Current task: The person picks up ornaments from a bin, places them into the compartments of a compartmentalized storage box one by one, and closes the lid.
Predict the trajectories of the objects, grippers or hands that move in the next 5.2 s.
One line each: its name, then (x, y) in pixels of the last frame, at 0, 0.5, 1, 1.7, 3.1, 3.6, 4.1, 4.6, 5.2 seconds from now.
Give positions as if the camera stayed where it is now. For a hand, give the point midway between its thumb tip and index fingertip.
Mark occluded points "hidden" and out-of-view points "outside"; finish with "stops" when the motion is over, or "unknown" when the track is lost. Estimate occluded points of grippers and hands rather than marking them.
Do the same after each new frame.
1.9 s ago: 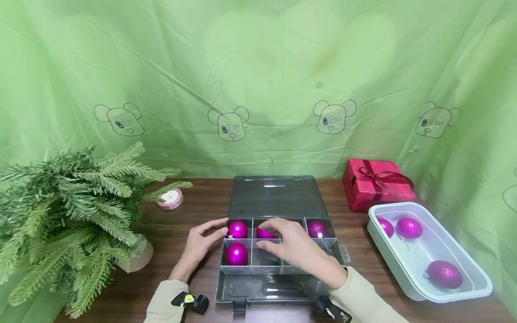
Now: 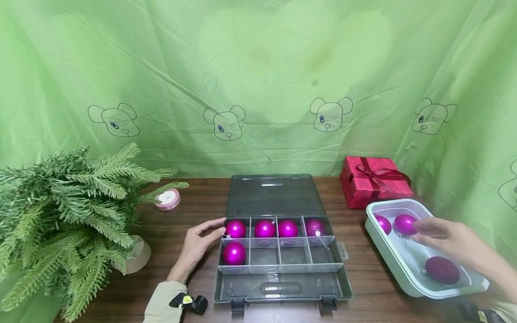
glittery magenta ball ornament: (442, 270) (442, 270) (439, 271) (429, 252) (325, 222) (283, 235) (268, 246) (266, 252) (262, 253)
right hand: (416, 234) (434, 254) (438, 267) (430, 249) (324, 223) (280, 236) (264, 248) (261, 254) (271, 248)

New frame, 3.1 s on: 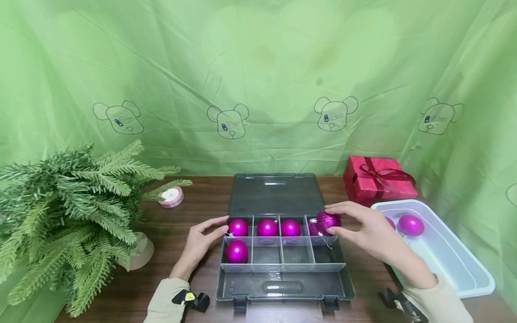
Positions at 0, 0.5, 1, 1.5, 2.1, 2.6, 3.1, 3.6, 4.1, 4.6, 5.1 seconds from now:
glittery magenta ball ornament: (328, 222) (286, 234) (271, 245) (269, 251) (264, 252) stops
right hand: (327, 223) (282, 236) (266, 247) (263, 253) (274, 247) (314, 230) (369, 221) (406, 218) (415, 222) (411, 224) (410, 226)

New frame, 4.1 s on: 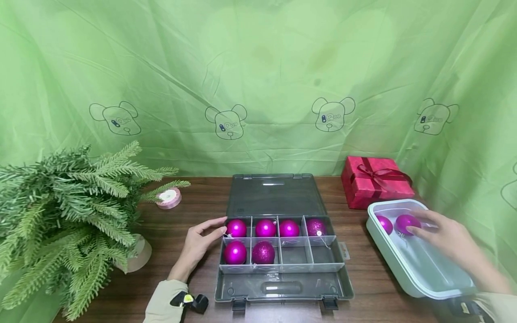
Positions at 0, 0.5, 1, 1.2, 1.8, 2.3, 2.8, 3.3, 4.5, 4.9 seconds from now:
shiny magenta ball ornament: (407, 224) (408, 224) (407, 225) (406, 229) (409, 230) (414, 225) (412, 215) (392, 208) (310, 233) (301, 244)
right hand: (413, 222) (409, 224) (408, 226) (409, 227) (413, 229) (420, 227) (415, 217) (396, 208) (310, 235) (301, 244)

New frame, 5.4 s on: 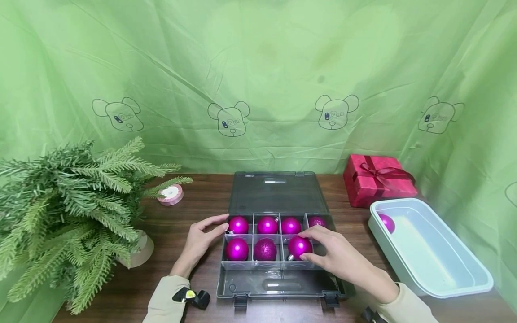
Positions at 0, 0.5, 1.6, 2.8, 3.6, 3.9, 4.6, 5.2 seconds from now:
shiny magenta ball ornament: (387, 223) (387, 223) (387, 223) (387, 223) (387, 221) (388, 220) (398, 207) (384, 206)
right hand: (299, 249) (304, 246) (379, 201) (392, 208) (386, 222) (388, 221) (401, 205) (389, 205)

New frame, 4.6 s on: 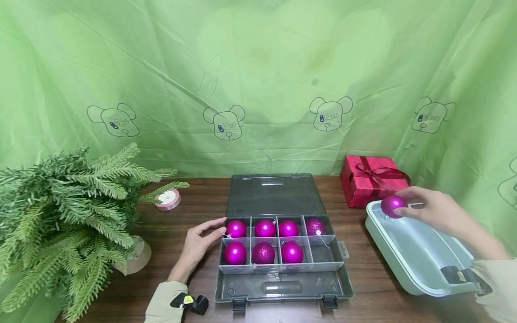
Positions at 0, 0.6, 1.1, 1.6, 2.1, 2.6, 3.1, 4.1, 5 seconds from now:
shiny magenta ball ornament: (393, 206) (380, 206) (353, 223) (334, 242) (328, 247) (325, 250) stops
left hand: (223, 227) (223, 226) (223, 226) (223, 226) (223, 226) (222, 226) (223, 226) (218, 215) (224, 213)
right hand: (396, 204) (385, 205) (357, 224) (336, 242) (330, 247) (327, 250) (329, 244) (332, 215) (326, 210)

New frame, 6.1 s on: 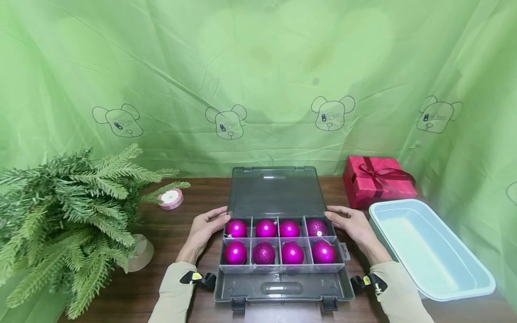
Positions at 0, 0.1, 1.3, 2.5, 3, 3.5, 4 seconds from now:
translucent gray storage box lid: (275, 191) (275, 191) (276, 181) (278, 181) (279, 185) (280, 196) (283, 218)

